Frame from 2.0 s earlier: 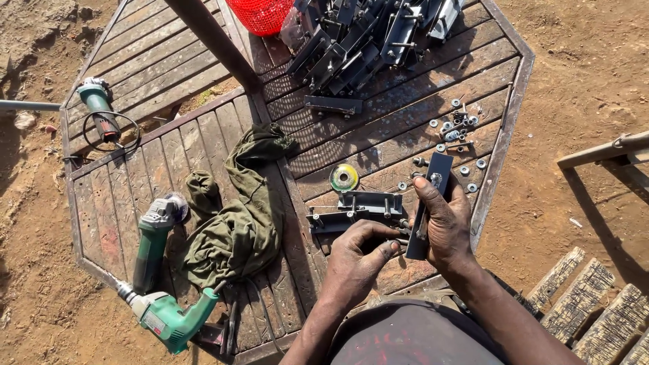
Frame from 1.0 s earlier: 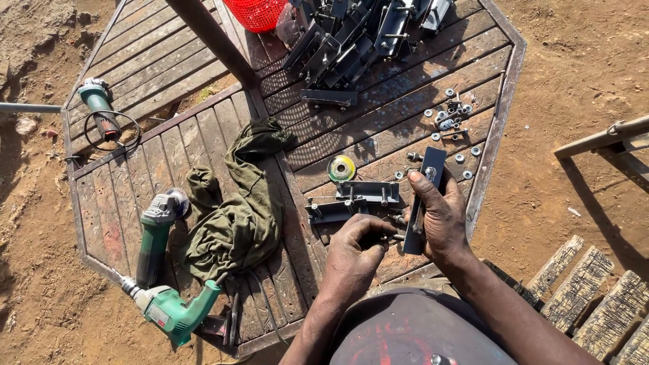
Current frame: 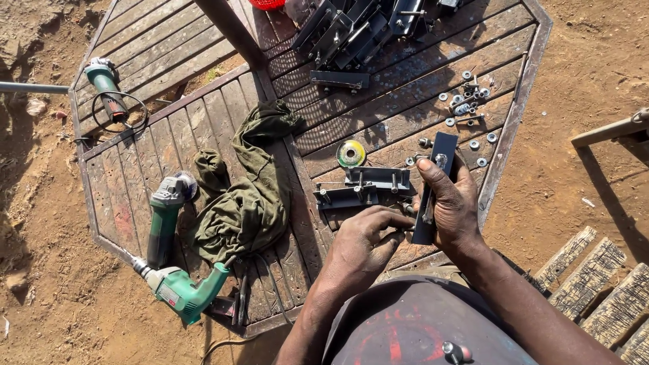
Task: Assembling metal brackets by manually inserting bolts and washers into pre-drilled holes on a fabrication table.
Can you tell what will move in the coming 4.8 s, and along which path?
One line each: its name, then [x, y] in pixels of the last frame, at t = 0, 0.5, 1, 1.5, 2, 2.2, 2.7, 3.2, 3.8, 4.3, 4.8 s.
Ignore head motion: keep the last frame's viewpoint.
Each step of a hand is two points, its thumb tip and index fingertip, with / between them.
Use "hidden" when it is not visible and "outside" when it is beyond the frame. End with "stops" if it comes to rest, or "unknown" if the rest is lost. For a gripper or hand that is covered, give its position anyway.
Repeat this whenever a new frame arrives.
dark metal bracket with bolts: [433, 189] [431, 189] [429, 189] [428, 190] [427, 189] [427, 190] [411, 126] [372, 16] stops
dark metal bracket with bolts: [378, 178] [378, 178] [378, 178] [378, 178] [378, 178] [378, 178] [378, 178] [359, 172] [364, 176] [424, 215] [425, 221]
left hand: [404, 237]/[414, 226] [400, 227]/[398, 212] [400, 226]/[395, 209] [374, 231]/[393, 211] [377, 231]/[403, 228] [377, 231]/[403, 220] [323, 215]/[336, 205] [323, 217]/[335, 210] [339, 220]/[352, 214] [338, 247]/[351, 240] [366, 223]/[373, 214]
right hand: [417, 161]/[429, 165] [414, 160]/[425, 163] [412, 160]/[423, 164] [410, 162]/[421, 166] [408, 163]/[420, 163] [409, 161]/[421, 163] [413, 106]/[414, 105] [381, 200]/[363, 163] [390, 175]/[375, 171] [418, 214]/[416, 202] [436, 212]/[419, 204]

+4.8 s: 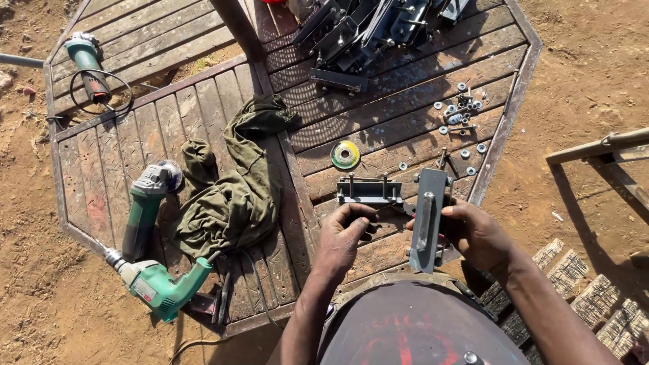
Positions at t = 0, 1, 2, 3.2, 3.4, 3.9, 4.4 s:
dark metal bracket with bolts: [427, 220] [410, 230] [414, 229] [424, 208] [424, 208] [412, 213] [402, 225]
left hand: [366, 220]/[374, 210] [373, 188]/[376, 186] [374, 188]/[382, 189] [383, 250]/[405, 248] [378, 250]/[404, 240] [407, 233]/[404, 217] [373, 197]/[377, 200]
right hand: [438, 211]/[420, 203] [418, 185]/[392, 211] [423, 180]/[412, 219] [457, 170]/[415, 192] [456, 170]/[414, 191] [406, 184]/[402, 192] [386, 193]/[386, 209]

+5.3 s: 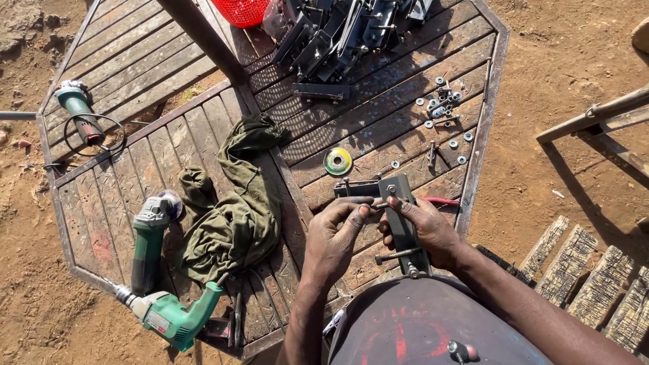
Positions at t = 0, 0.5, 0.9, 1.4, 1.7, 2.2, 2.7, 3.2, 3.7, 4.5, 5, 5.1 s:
dark metal bracket with bolts: [405, 225] [410, 216] [417, 211] [412, 212] [413, 212] [413, 210] [435, 230] [387, 65] [377, 64] [361, 63] stops
dark metal bracket with bolts: [358, 190] [358, 190] [358, 190] [358, 190] [358, 190] [358, 190] [358, 190] [358, 190] [358, 190] [360, 182] [367, 143] [364, 145]
left hand: [366, 205]/[376, 211] [371, 220]/[371, 215] [387, 230]/[389, 215] [395, 223]/[406, 228] [396, 222]/[406, 226] [389, 209]/[398, 214] [352, 197]/[358, 199] [340, 153]/[345, 157] [365, 196]/[369, 200] [382, 207]/[384, 209] [349, 205]/[354, 204] [349, 201]/[354, 200]
right hand: [384, 196]/[389, 216] [398, 189]/[394, 200] [411, 178]/[406, 189] [407, 181]/[403, 192] [408, 179]/[403, 189] [406, 176]/[403, 186] [428, 197]/[429, 205] [426, 31]/[416, 33] [380, 147]/[378, 143] [364, 198]/[371, 183] [372, 139]/[370, 141] [363, 131]/[356, 137]

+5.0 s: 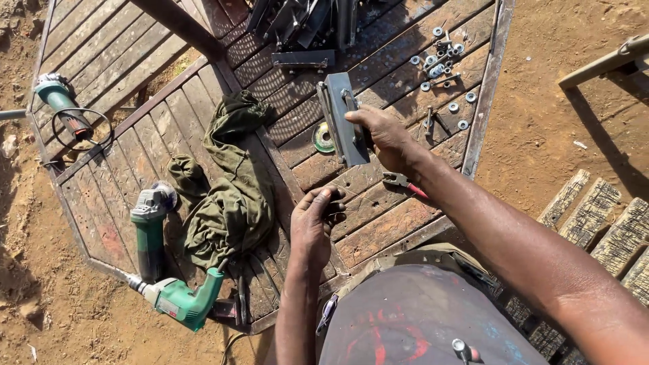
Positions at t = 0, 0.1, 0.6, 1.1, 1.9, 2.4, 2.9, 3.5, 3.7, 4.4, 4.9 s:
dark metal bracket with bolts: [344, 120] [337, 124] [331, 154] [325, 173] [334, 186] [334, 186] [329, 183] [328, 185] [329, 184] [331, 186] [332, 188]
left hand: [328, 190]/[334, 188] [327, 187]/[333, 185] [318, 190]/[323, 191] [298, 171]/[302, 167] [286, 172]/[285, 168] [294, 176]/[296, 174] [294, 174]/[287, 165] [284, 171]/[286, 165] [276, 172]/[277, 165] [277, 177]/[277, 168] [278, 177]/[280, 170]
right hand: [349, 115]/[347, 118] [335, 108]/[329, 115] [330, 156]/[329, 135] [314, 145]/[314, 153] [333, 148]/[323, 172] [331, 147]/[329, 175] [323, 140]/[324, 169] [326, 143]/[325, 170] [327, 144]/[325, 172] stops

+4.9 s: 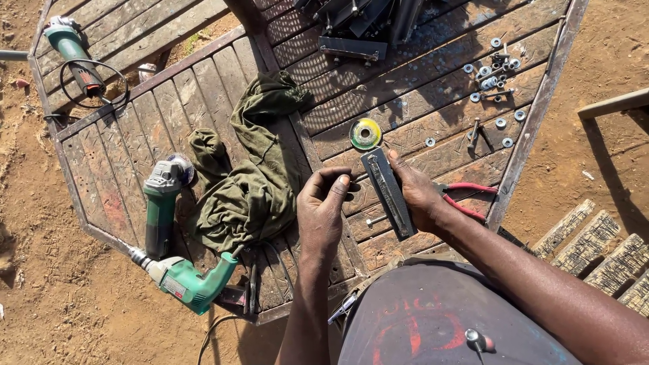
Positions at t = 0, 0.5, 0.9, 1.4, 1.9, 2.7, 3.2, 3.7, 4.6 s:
dark metal bracket with bolts: [388, 194] [397, 187] [399, 184] [404, 185] [410, 189] [414, 200] [412, 207] [417, 213] [400, 207]
left hand: [348, 177]/[349, 169] [372, 202]/[373, 195] [375, 210]/[376, 203] [381, 216]/[381, 204] [382, 226]/[386, 211] [390, 225]/[393, 219] [386, 235]/[390, 232] [390, 238]/[391, 234] [376, 245]/[379, 230]
right hand: [392, 150]/[385, 177] [401, 146]/[389, 165] [404, 144]/[391, 161] [411, 146]/[401, 165] [418, 151]/[408, 169] [423, 158]/[414, 178] [419, 166]/[413, 188] [427, 173]/[417, 195] [403, 169]/[396, 186]

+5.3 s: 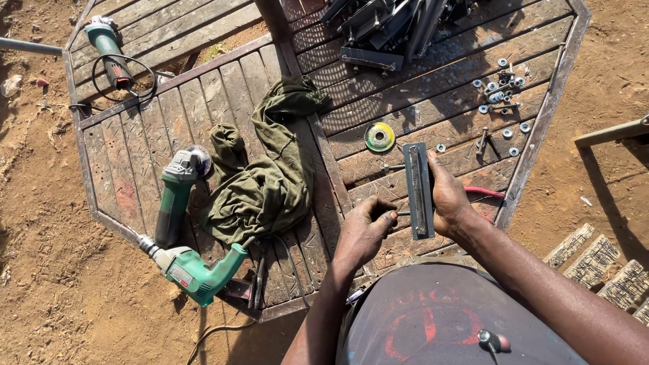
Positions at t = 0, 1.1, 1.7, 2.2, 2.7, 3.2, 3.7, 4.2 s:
dark metal bracket with bolts: [419, 191] [428, 182] stops
left hand: [393, 213]/[396, 208] [397, 202]/[402, 194] [402, 203]/[401, 189] [398, 195]/[401, 192] [395, 184]/[403, 185] [405, 189]/[411, 186] [400, 190]/[407, 184] [399, 193]/[402, 184]
right hand: [426, 153]/[419, 171] [442, 143]/[426, 161] stops

